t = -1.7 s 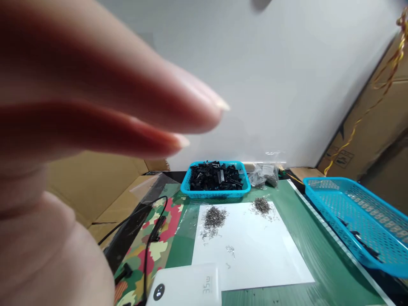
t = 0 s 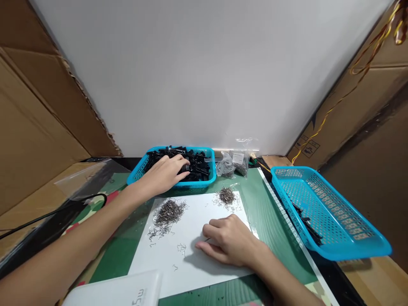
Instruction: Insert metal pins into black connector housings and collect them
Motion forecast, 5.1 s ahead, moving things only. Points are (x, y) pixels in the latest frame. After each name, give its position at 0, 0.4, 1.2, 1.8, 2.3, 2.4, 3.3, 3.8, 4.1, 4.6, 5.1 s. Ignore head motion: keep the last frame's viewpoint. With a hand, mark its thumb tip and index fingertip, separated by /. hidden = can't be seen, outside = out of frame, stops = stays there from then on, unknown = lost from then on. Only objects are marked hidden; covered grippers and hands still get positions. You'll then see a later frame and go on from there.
black connector housing: hidden hidden (185, 213) (172, 196) (180, 212) (176, 209) (173, 220) (180, 228) (180, 233) (181, 231) (181, 229)
thin metal rod tool: hidden (194, 242) (190, 246) (188, 254) (196, 240) (198, 236) (202, 233) (202, 237) (201, 237) (203, 230) (204, 229)
left hand: (189, 171)/(188, 168) (189, 170)/(185, 172) (183, 207)/(171, 206) (172, 201)/(172, 197) (180, 209)/(177, 211) (178, 207)/(172, 213) (182, 210)/(184, 220) (194, 231)/(189, 240) (193, 234)/(186, 246) (193, 232)/(187, 243) (191, 231)/(188, 237)
right hand: (197, 247)/(210, 244) (190, 253)/(189, 247) (197, 254)/(188, 259) (193, 264)/(185, 264) (192, 252)/(191, 256) (192, 239)/(195, 244) (198, 232)/(195, 238) (201, 238)/(193, 240) (197, 239)/(193, 243) (192, 234)/(195, 234) (192, 232)/(195, 234)

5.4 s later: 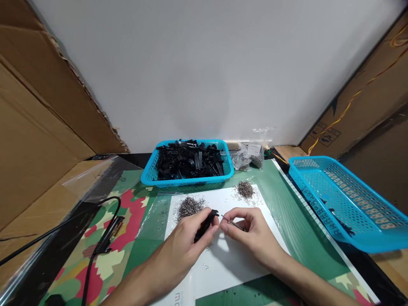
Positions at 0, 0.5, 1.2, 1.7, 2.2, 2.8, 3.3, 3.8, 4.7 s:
black connector housing: (207, 224) (211, 215) (217, 220) (218, 224) (221, 227) (225, 230) (222, 223) (217, 225) (218, 222)
thin metal rod tool: (232, 223) (236, 219) (238, 254) (232, 257) (236, 253) (243, 253) (238, 250) (233, 248) (224, 196)
left hand: (218, 226)/(213, 232) (213, 222)/(222, 208) (216, 230)/(226, 207) (211, 233)/(222, 208) (213, 232)/(220, 206) (216, 230)/(231, 223) (218, 224)/(222, 213) (215, 228)/(217, 224) (211, 226)/(211, 227)
right hand: (219, 226)/(221, 228) (231, 221)/(228, 224) (235, 237)/(226, 237) (235, 238)/(225, 244) (229, 241)/(221, 244) (229, 235)/(222, 227) (234, 223)/(228, 223) (226, 227)/(223, 229) (215, 204)/(218, 211)

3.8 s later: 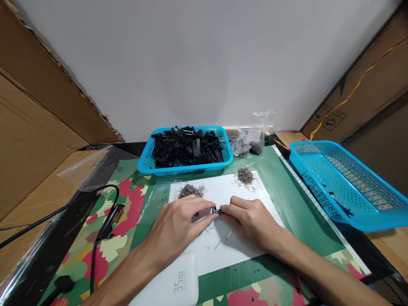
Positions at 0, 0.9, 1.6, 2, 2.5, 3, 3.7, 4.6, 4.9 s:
black connector housing: (215, 211) (216, 207) (215, 210) (217, 210) (215, 210) (202, 184) (200, 182) (212, 187) (214, 189)
thin metal rod tool: (231, 231) (222, 182) (218, 192) (223, 191) (227, 192) (219, 217) (221, 217) (228, 199) (229, 198)
left hand: (214, 213)/(215, 210) (209, 211)/(210, 213) (211, 215)/(211, 218) (211, 214)/(212, 219) (211, 212)/(214, 213) (202, 190)/(194, 190) (204, 190)/(205, 182) (211, 204)/(217, 205) (213, 204)/(218, 215)
right hand: (224, 212)/(222, 214) (213, 191)/(216, 198) (214, 199)/(218, 212) (217, 199)/(225, 217) (221, 198)/(221, 210) (218, 222)/(221, 227) (222, 224)/(214, 225) (214, 207)/(220, 209) (213, 206)/(218, 206)

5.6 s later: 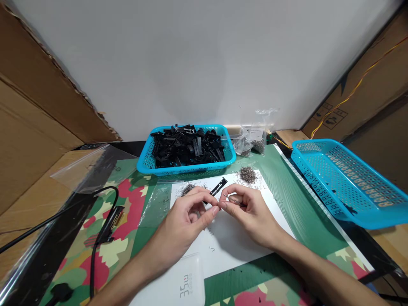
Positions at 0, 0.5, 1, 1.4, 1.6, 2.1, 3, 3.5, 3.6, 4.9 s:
black connector housing: (216, 189) (214, 188) (216, 190) (214, 187) (214, 188) (211, 187) (218, 187) (219, 191) (219, 191) (214, 215)
thin metal rod tool: (233, 201) (231, 200) (229, 203) (232, 197) (229, 200) (226, 203) (236, 217) (237, 204) (236, 205) (226, 214)
left hand: (220, 206)/(221, 210) (219, 204)/(220, 210) (221, 207)/(221, 212) (218, 205)/(218, 208) (218, 206)/(219, 207) (216, 206)/(220, 207) (217, 215)/(224, 201) (221, 205)/(221, 216) (221, 206)/(220, 214) (210, 230)/(208, 238)
right hand: (218, 204)/(222, 206) (223, 205)/(223, 205) (222, 207)/(220, 208) (220, 198)/(223, 203) (218, 201)/(221, 206) (220, 207)/(211, 204) (228, 204)/(221, 205) (224, 204)/(221, 211) (224, 205)/(220, 212) (222, 224)/(224, 230)

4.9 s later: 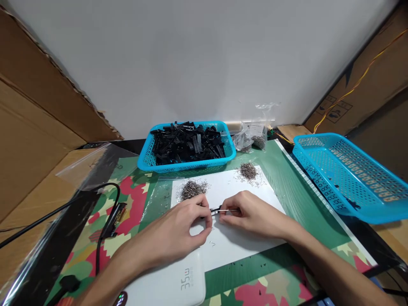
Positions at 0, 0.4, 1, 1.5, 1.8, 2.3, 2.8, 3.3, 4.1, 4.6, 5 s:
black connector housing: (214, 211) (210, 210) (212, 203) (210, 190) (213, 190) (211, 189) (195, 174) (205, 181) (206, 185) (210, 190) (209, 188)
thin metal rod tool: (226, 210) (219, 217) (222, 217) (226, 215) (233, 202) (230, 204) (225, 202) (236, 184) (230, 181) (228, 190) (223, 194)
left hand: (210, 226)/(208, 233) (201, 232)/(200, 235) (206, 218)/(206, 227) (212, 205)/(212, 215) (216, 209)/(219, 219) (216, 210)/(217, 209) (197, 187)/(204, 193) (202, 194)/(212, 200) (204, 198)/(216, 201) (216, 202)/(221, 204) (214, 199)/(219, 203)
right hand: (222, 219)/(224, 225) (214, 229)/(213, 226) (219, 225)/(214, 224) (218, 219)/(215, 221) (218, 207)/(220, 210) (217, 210)/(217, 211) (217, 213)/(220, 215) (233, 186)/(230, 186) (228, 184)/(231, 191) (217, 188)/(221, 197) (211, 197)/(214, 202)

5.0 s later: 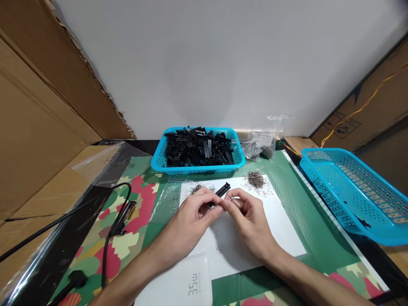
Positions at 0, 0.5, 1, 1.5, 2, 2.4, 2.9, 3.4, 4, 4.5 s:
black connector housing: (221, 192) (223, 192) (223, 198) (225, 206) (227, 213) (227, 214) (228, 214) (229, 216) (229, 214) (234, 230)
thin metal rod tool: (235, 199) (235, 201) (233, 209) (245, 190) (240, 194) (239, 198) (240, 197) (239, 201) (239, 202) (227, 191)
left hand: (226, 204)/(229, 208) (227, 203)/(229, 212) (227, 209)/(224, 220) (225, 217)/(229, 199) (227, 220)/(224, 236) (228, 223)/(226, 234) (230, 223)/(224, 234) (230, 225)/(226, 233) (232, 224)/(233, 228) (232, 242)/(231, 241)
right hand: (223, 201)/(224, 206) (226, 201)/(227, 207) (229, 211)/(226, 214) (240, 198)/(240, 202) (237, 200)/(237, 206) (237, 205)/(237, 210) (238, 204)/(239, 211) (236, 205)/(240, 213) (238, 204)/(239, 214) (227, 199)/(222, 200)

